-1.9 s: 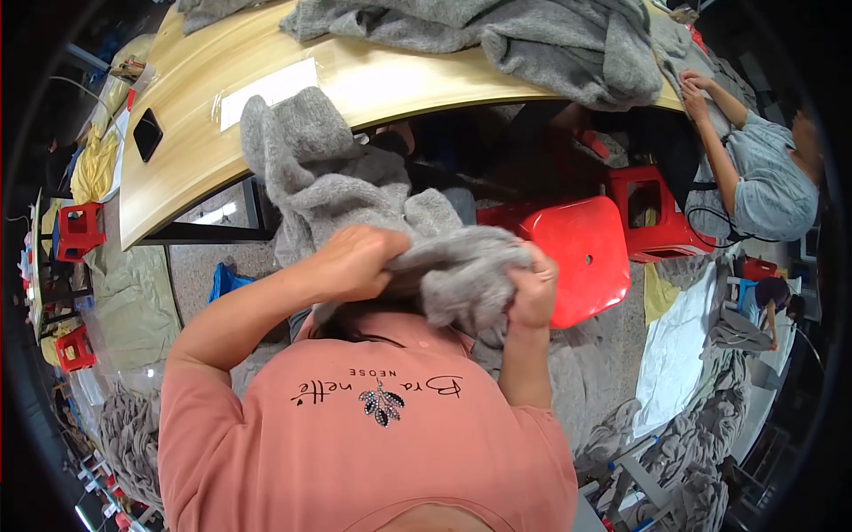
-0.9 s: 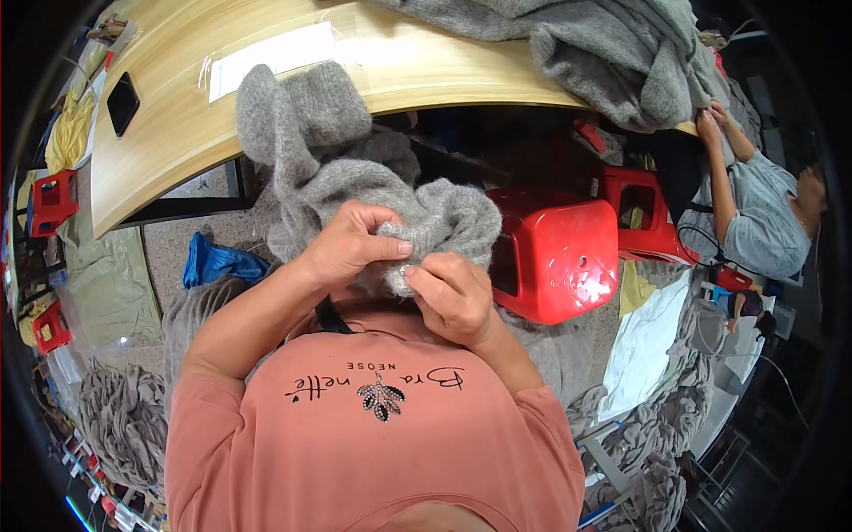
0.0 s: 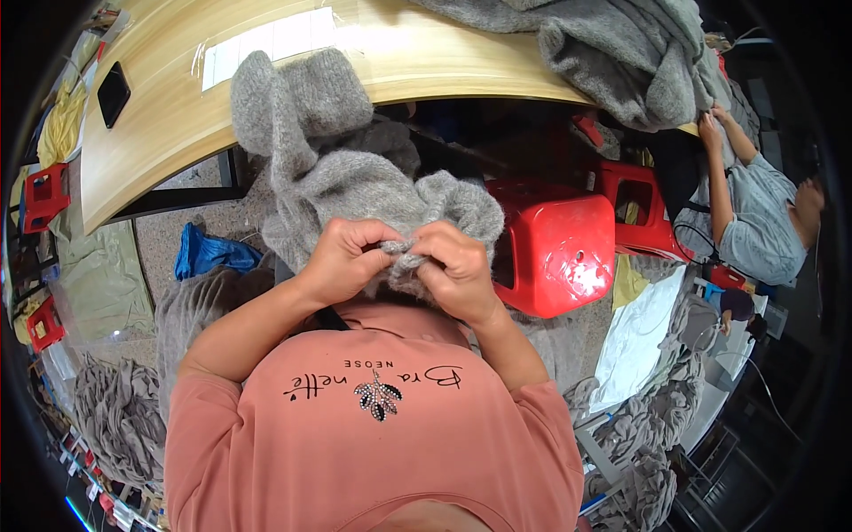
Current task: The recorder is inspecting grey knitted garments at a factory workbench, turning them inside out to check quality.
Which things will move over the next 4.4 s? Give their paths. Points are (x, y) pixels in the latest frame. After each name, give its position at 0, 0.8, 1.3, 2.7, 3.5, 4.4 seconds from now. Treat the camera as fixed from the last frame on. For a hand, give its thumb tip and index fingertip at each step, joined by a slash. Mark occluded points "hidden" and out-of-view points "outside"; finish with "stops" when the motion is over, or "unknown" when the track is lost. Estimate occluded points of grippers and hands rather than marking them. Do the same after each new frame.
grey knitted cardigan: (359, 193) (363, 190) (370, 187) (377, 180) (373, 184) (369, 188)
left hand: (391, 258)/(404, 247) (379, 245)/(395, 235) (410, 228)/(414, 223) (451, 251)/(449, 244) (430, 251)/(432, 258) (403, 245)/(417, 239)
right hand: (423, 263)/(416, 250) (412, 240)/(413, 237) (478, 230)/(481, 208) (453, 300)/(449, 293) (446, 274)/(442, 266) (436, 254)/(432, 240)

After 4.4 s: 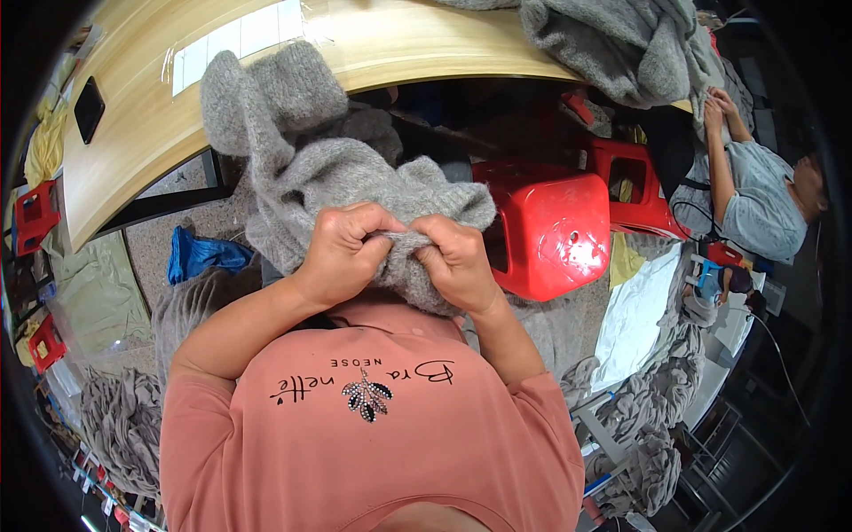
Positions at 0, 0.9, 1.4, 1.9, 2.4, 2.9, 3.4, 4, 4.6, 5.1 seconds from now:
grey knitted cardigan: (346, 180) (342, 177) (344, 173) (370, 179) (374, 180) (349, 174) (352, 174) (348, 173) stops
left hand: (385, 237)/(400, 231) (385, 225)/(393, 221) (387, 233)/(391, 228) (369, 205)/(370, 213) (359, 190)/(358, 187) (429, 248)/(430, 251) (415, 235)/(417, 243) (405, 235)/(412, 229) (394, 209)/(402, 204) (390, 206)/(397, 201)
right hand: (421, 244)/(416, 230) (421, 227)/(408, 210) (428, 238)/(426, 211) (470, 237)/(477, 211) (492, 243)/(487, 221) (436, 276)/(422, 260) (436, 259)/(428, 247) (439, 251)/(424, 228) (430, 231)/(419, 207) (422, 222)/(415, 205)

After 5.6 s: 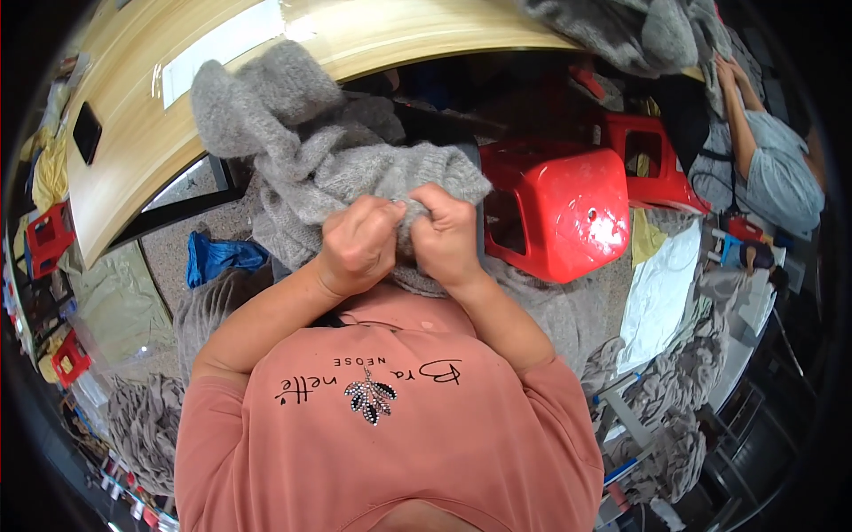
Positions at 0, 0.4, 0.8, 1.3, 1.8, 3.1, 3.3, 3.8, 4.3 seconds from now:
grey knitted cardigan: (339, 166) (338, 165) (362, 176) (395, 176) (388, 172) (382, 167) (382, 167) (378, 155) (375, 156)
left hand: (385, 213)/(397, 207) (384, 209)/(390, 200) (347, 228)/(340, 222) (352, 258)/(345, 256) (363, 240)/(357, 236) (366, 236)/(370, 227) (367, 225)/(369, 221) (369, 192)/(368, 190) (364, 209)/(360, 208)
right hand: (412, 214)/(404, 206) (429, 219)/(416, 198) (491, 217)/(485, 202) (547, 248)/(531, 217) (454, 283)/(436, 267) (408, 247)/(387, 224) (406, 246)/(389, 224) (402, 205)/(394, 192) (393, 212)/(389, 203)

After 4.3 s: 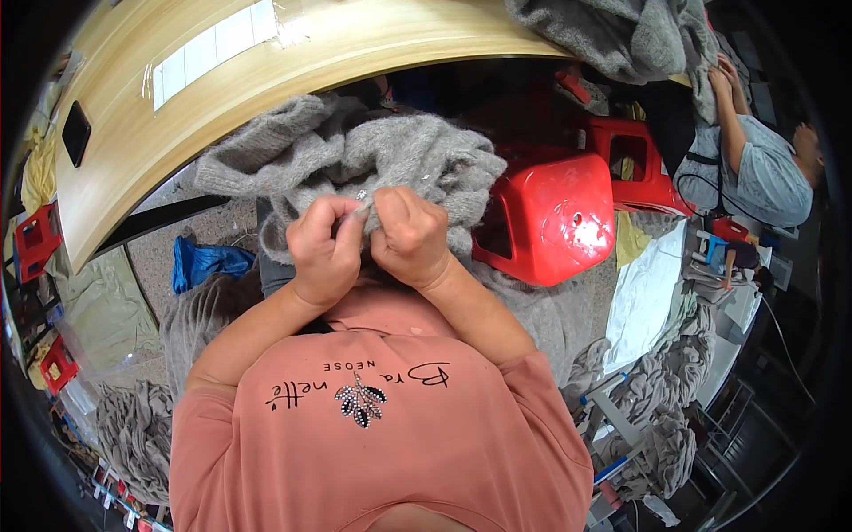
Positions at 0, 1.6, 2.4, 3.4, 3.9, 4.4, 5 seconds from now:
grey knitted cardigan: (366, 160) (465, 133) (525, 343) hidden hidden hidden hidden
grey knitted cardigan: hidden hidden hidden outside (325, 49) (352, 78) (343, 81)
left hand: (359, 213)/(354, 212) (747, 102)/(717, 102) (459, 256)/(474, 240) unknown
right hand: (386, 217)/(383, 208) (521, 157)/(538, 138) (446, 336)/(452, 332) (466, 254)/(471, 248) (447, 168)/(402, 159) (453, 208)/(466, 184) (432, 164)/(436, 143)

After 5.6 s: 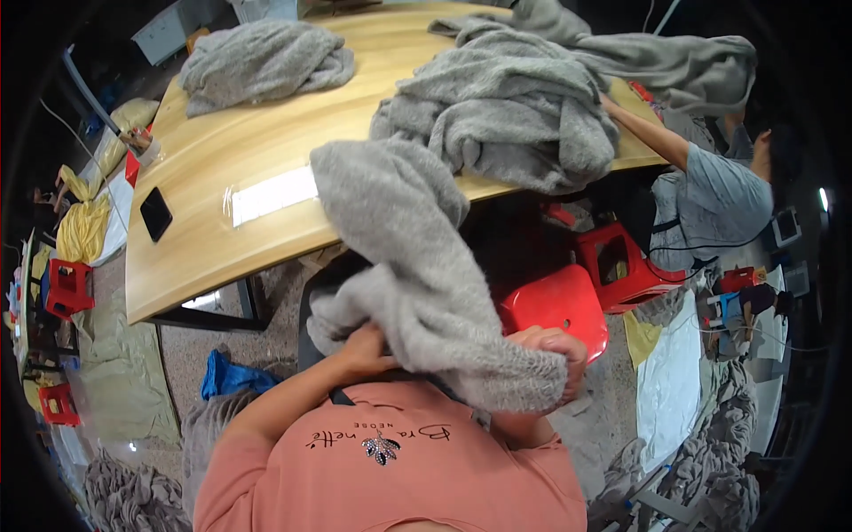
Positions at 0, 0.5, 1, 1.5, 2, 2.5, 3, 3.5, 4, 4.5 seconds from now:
grey knitted cardigan: (413, 273) (374, 343) (362, 337) (367, 327) (368, 320) (384, 322) (398, 325) (390, 319) (379, 311) (375, 308)
left hand: (400, 360)/(401, 323) (150, 266)/(142, 282) (444, 373)/(416, 361) (414, 329)/(418, 321) (408, 338)/(415, 334) (408, 319)/(410, 319) (328, 260)/(335, 256) (390, 304)/(393, 301) (392, 310)/(395, 315) (385, 312)/(391, 306)
right hand: (537, 360)/(546, 341) (630, 415)/(642, 393) (463, 372)/(472, 329) (446, 337)/(444, 321) (419, 335)/(419, 321) (429, 317)/(435, 307) (512, 315)/(514, 293) (416, 354)/(402, 338) (410, 331)/(402, 316) (406, 319)/(398, 299)

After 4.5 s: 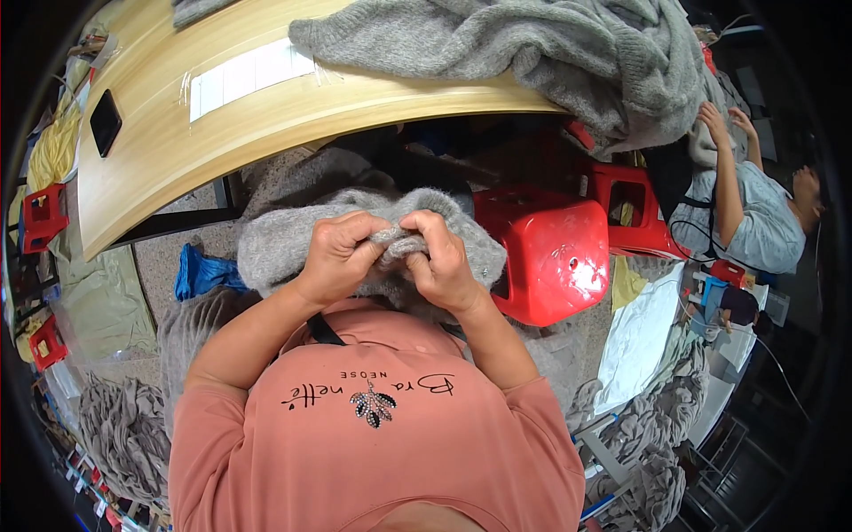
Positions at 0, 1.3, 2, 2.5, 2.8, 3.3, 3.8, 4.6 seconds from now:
left hand: (385, 239)/(394, 233) (349, 216)/(349, 220) (384, 255)/(378, 255) (371, 247)/(370, 248) (354, 228)/(357, 237) (338, 217)/(342, 228) (383, 266)/(382, 250) (382, 272)/(383, 266)
right hand: (411, 250)/(406, 227) (451, 227)/(450, 216) (400, 243)/(396, 244) (396, 251)/(395, 257) (390, 266)/(391, 266) (396, 279)/(400, 276) (409, 266)/(412, 263) (397, 265)/(394, 257)

